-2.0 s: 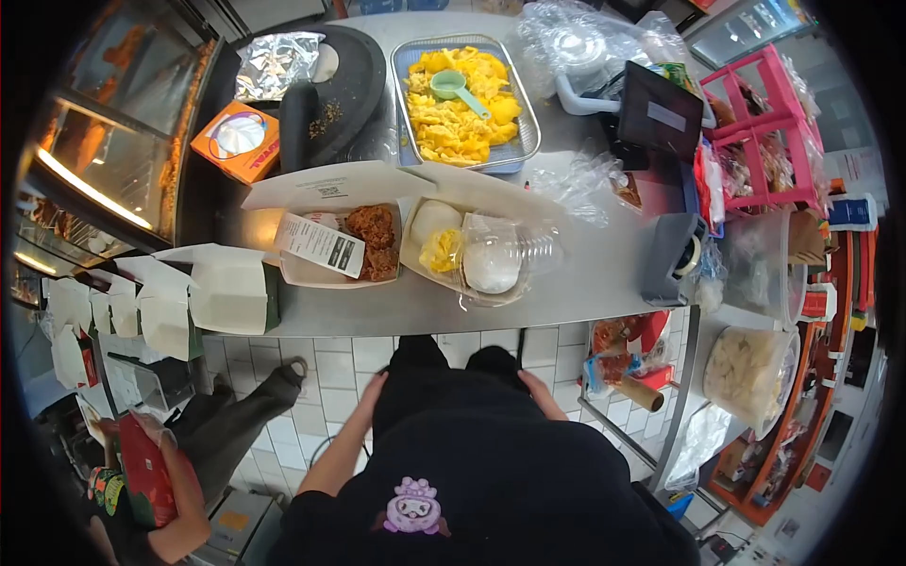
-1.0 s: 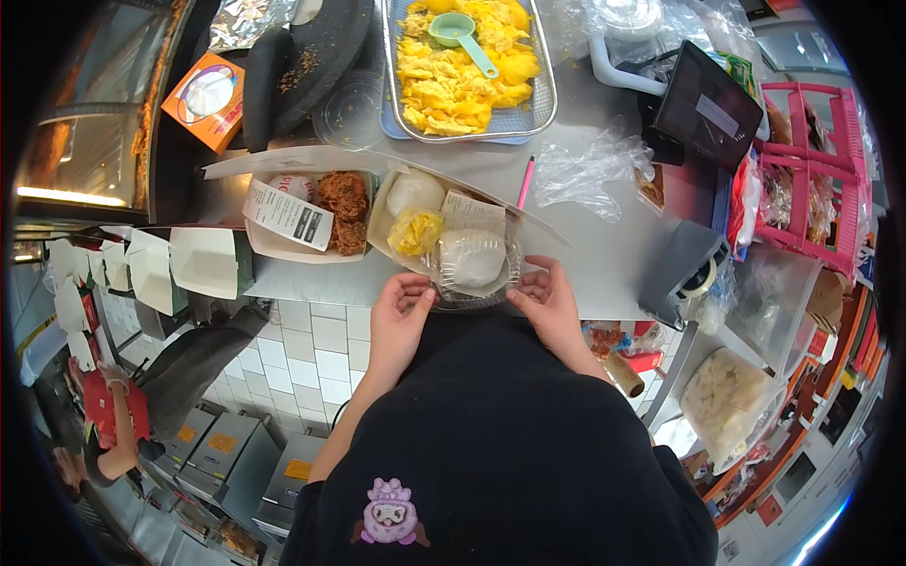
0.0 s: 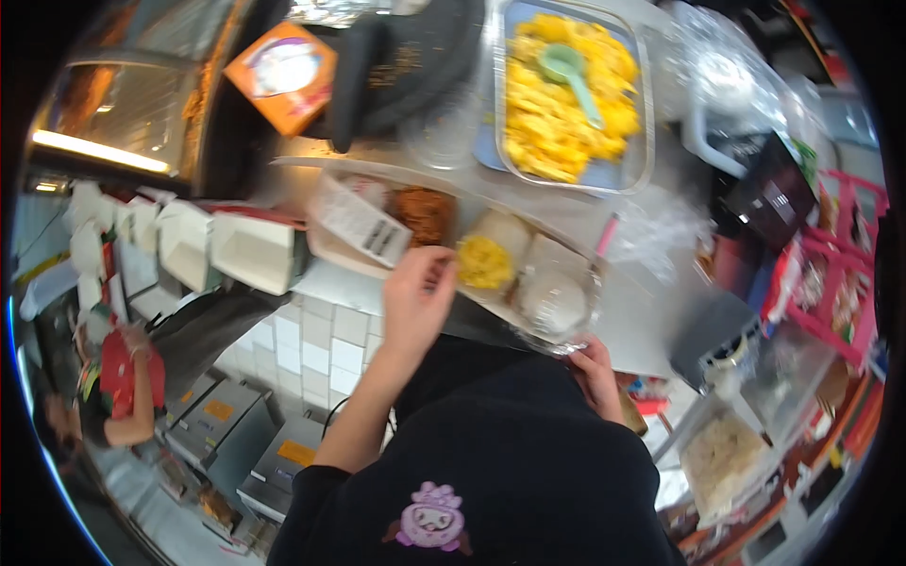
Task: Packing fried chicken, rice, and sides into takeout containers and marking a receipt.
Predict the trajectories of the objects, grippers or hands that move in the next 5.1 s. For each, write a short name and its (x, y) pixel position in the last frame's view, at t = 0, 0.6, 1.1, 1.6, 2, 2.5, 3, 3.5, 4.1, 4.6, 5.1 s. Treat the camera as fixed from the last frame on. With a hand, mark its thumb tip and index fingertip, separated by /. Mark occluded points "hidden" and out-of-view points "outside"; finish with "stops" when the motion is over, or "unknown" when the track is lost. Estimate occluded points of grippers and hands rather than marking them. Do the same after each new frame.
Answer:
clear plastic clamshell with rice: (555, 304) (565, 312) (565, 312) (557, 310) (562, 307) (572, 311) (581, 316) (581, 316) (584, 318) (550, 293) (551, 278)
long paper receipt: (556, 259) (569, 265) (578, 270) (561, 262) (569, 293) (602, 365) (678, 351) (646, 292) (667, 306) stops
pink pen: (607, 236) (607, 236) (607, 236) (607, 236) (607, 236) (607, 236) (607, 236) (607, 236) (673, 253) (612, 353) (617, 344)
left hand: (456, 269)/(452, 257) (489, 270)/(482, 246) (542, 237)/(559, 227) (544, 235)/(543, 228) (554, 268)/(555, 258) (593, 320)/(599, 307) (620, 397)/(630, 393) (617, 334)/(624, 323) (557, 333)/(577, 315) (522, 318)/(501, 280) (504, 303)/(495, 263)
right hand: (569, 353)/(566, 337) (588, 334)/(599, 316) (595, 340)/(618, 312) (570, 355)/(571, 327) (571, 346)/(579, 320) (602, 399)/(611, 369) (708, 312)/(713, 301) (611, 243)/(602, 233) (681, 207)/(682, 199) (583, 321)/(582, 314) (589, 302)/(584, 298)

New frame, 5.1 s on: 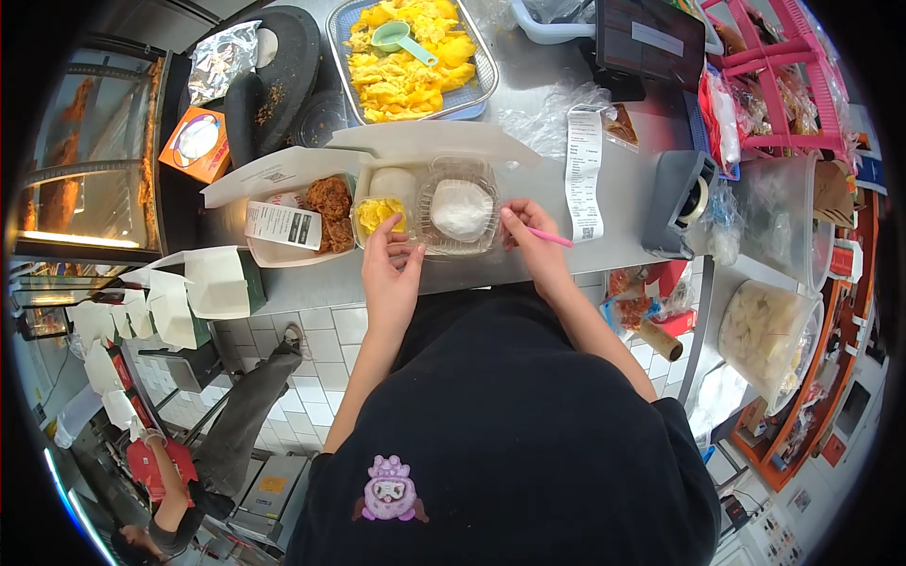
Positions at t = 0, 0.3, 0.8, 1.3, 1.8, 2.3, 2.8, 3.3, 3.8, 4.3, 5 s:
clear plastic clamshell with rice: (460, 209) (463, 211) (584, 179) (542, 111) (534, 106) stops
pink pen: (546, 235) (542, 237) (680, 222) (622, 141) (635, 213) (417, 224) (437, 210) (494, 280) (597, 277) (619, 287) (593, 249)
small cup of scrambled egg: (379, 216) (379, 216) (379, 216) (379, 216) (379, 216) (379, 216) (379, 219) (438, 269) (535, 262) (561, 258) (556, 235)
small clear plastic lid: hidden hidden (461, 179) (461, 179) (465, 194) (381, 219) (385, 218) (435, 268) (525, 261) (554, 255) (554, 233)
left hand: (421, 247)/(398, 217) (422, 249)/(399, 219) (424, 242)/(422, 224) (360, 220)/(354, 205) (439, 207)/(439, 201) (370, 238)/(353, 223) (371, 222)/(352, 198) (418, 275)/(411, 248) (510, 284)/(496, 247) (541, 282)/(519, 234) (530, 307)/(521, 277)
right hand: (504, 212)/(500, 213) (508, 219)/(505, 222) (641, 195)/(627, 192) (587, 122)/(579, 122) (583, 179)/(568, 181) (407, 229)/(419, 213) (409, 224)/(422, 213) (456, 271)/(467, 253) (542, 269)/(552, 227) (568, 274)/(580, 233) (557, 243)/(582, 205)

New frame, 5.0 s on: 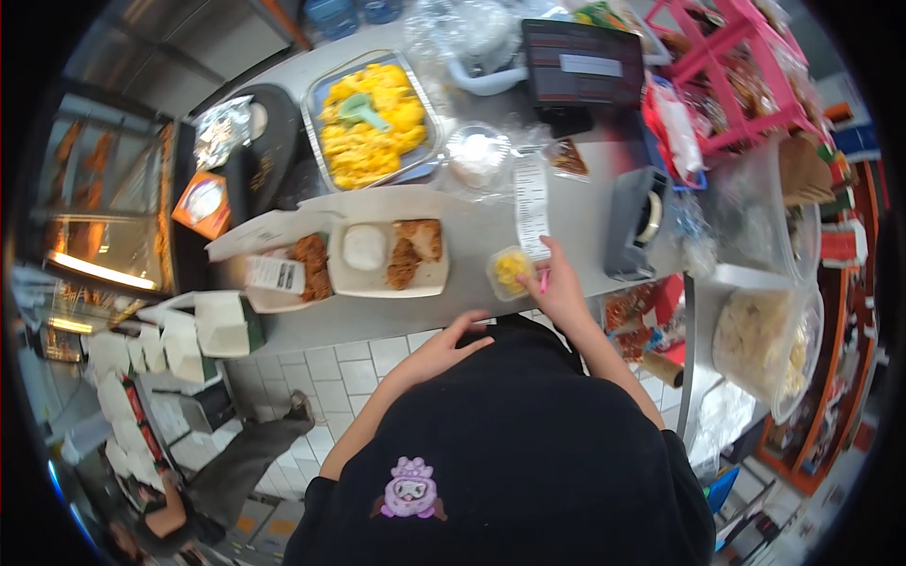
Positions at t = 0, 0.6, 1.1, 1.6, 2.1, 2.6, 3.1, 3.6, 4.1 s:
long paper receipt: (531, 205) (531, 205) (531, 205) (531, 205) (531, 205) (531, 205) (528, 213) (536, 218) (549, 226)
pink pen: (544, 280) hidden hidden (581, 360) (581, 337) (579, 298) (547, 257) (560, 289) (672, 290)
small cup of scrambled egg: (511, 272) (480, 237) stops
small clear plastic lid: (511, 270) (481, 236) stops
left hand: (490, 341)/(487, 315) (410, 380)/(418, 392) (536, 324)/(538, 334) (620, 273)/(622, 279) (431, 354)/(438, 347) (411, 359)/(417, 353) (491, 295)/(500, 291) (534, 261)/(528, 213) (550, 269)/(539, 218)
right hand: (517, 280)/(540, 241) (559, 361)/(566, 378) (539, 367)/(537, 380) (561, 353)/(559, 362) (590, 343)/(586, 339) (582, 272)/(579, 267) (536, 247)/(541, 234) (562, 283)/(561, 262) (656, 266)/(652, 258)

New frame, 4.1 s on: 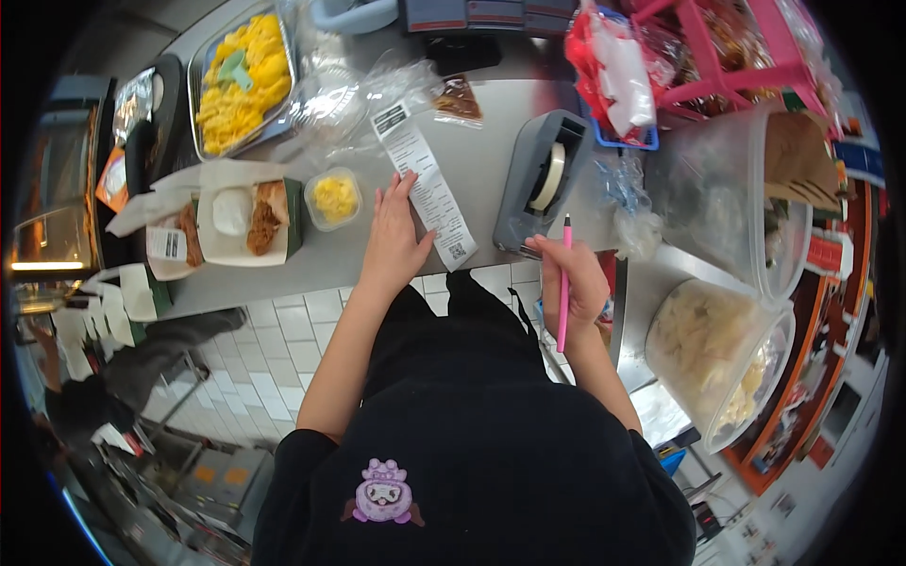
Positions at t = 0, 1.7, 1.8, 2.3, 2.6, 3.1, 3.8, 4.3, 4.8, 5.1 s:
pink pen: (565, 284) hidden hidden hidden hidden hidden (821, 340) (814, 315) (807, 308) (808, 308)
sachet of pale yellow sauce: hidden hidden hidden hidden hidden (788, 355) (835, 318) (826, 296) (818, 289) (817, 289)
left hand: (430, 234)/(412, 175) (429, 239)/(414, 200) (430, 239)/(414, 200) (430, 236)/(418, 207) (429, 236)/(418, 208) (428, 232)/(415, 204) (428, 232)/(415, 203) (427, 233)/(417, 212) (427, 233)/(419, 220) unknown
right hand: (547, 248)/(539, 237) (590, 452)/(607, 447) (594, 450)/(611, 445) (684, 424)/(691, 420) (714, 400)/(717, 397) (785, 362)/(784, 358) (838, 327)/(843, 329) (830, 302)/(836, 302) (822, 291)/(827, 291) (822, 293)/(826, 291)

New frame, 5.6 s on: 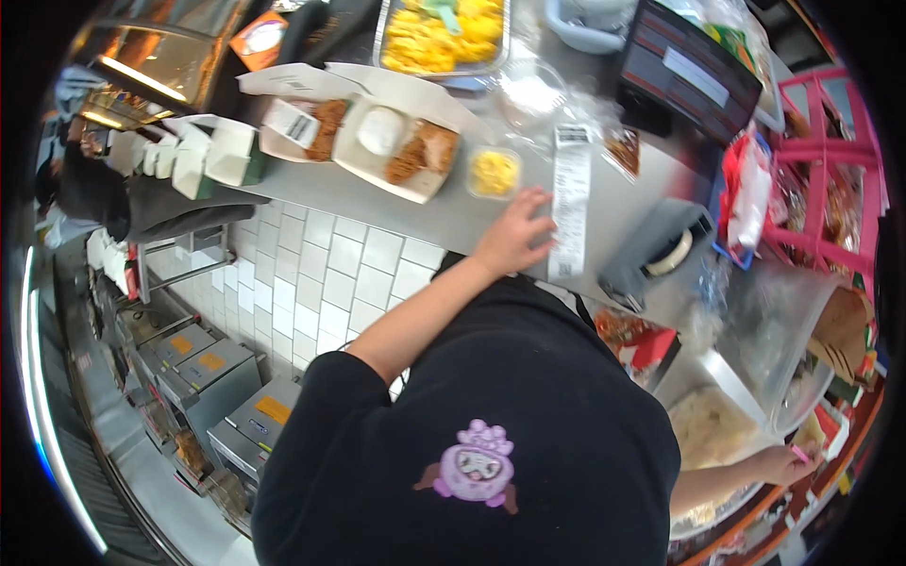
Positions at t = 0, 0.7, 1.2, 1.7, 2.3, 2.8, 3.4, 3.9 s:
pink pen: (798, 454) (787, 505) (790, 525) hidden hidden hidden (363, 171) (347, 170)
sachet of pale yellow sauce: (810, 436) (802, 487) (803, 507) hidden hidden hidden hidden hidden
left hand: (550, 243)/(550, 229) (529, 229)/(527, 219) (522, 225)/(520, 217) (527, 224)/(525, 217) (545, 232)/(544, 223) (551, 235)/(549, 225) (569, 247)/(569, 231) (563, 248)/(564, 232)
right hand: (818, 441)/(819, 442) (805, 495)/(807, 494) (810, 514)/(808, 511) unknown

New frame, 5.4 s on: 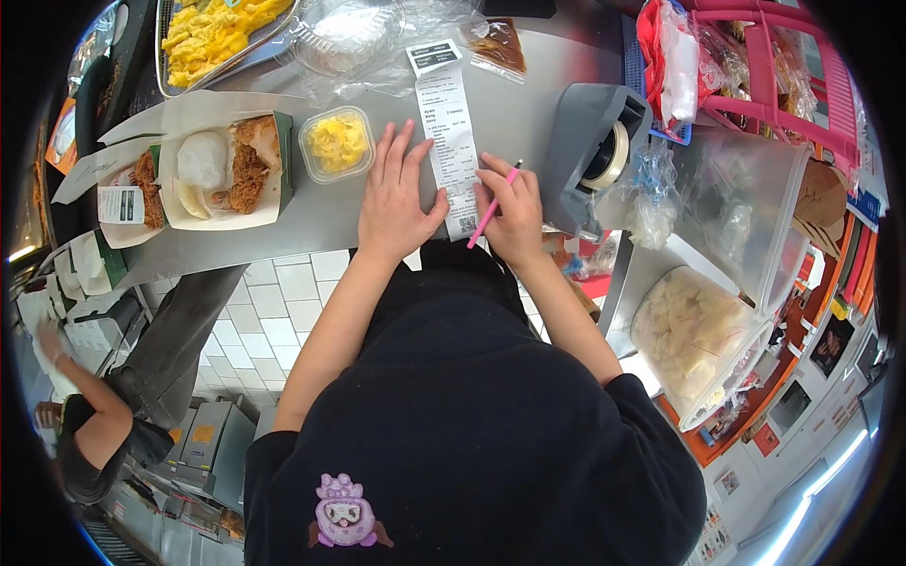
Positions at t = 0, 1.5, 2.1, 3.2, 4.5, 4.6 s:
pink pen: (494, 205) (737, 351) (844, 351) (832, 94) (310, 214) (238, 214)
sachet of brown chili sauce: hidden hidden hidden hidden (194, 218) (170, 197)
left hand: (439, 190)/(429, 141) (445, 183)/(439, 151) (421, 186)/(416, 155) (420, 183)/(417, 149) (278, 225)/(274, 223) (175, 192)/(166, 176)
right hand: (480, 190)/(481, 173) (780, 314)/(758, 280) unknown

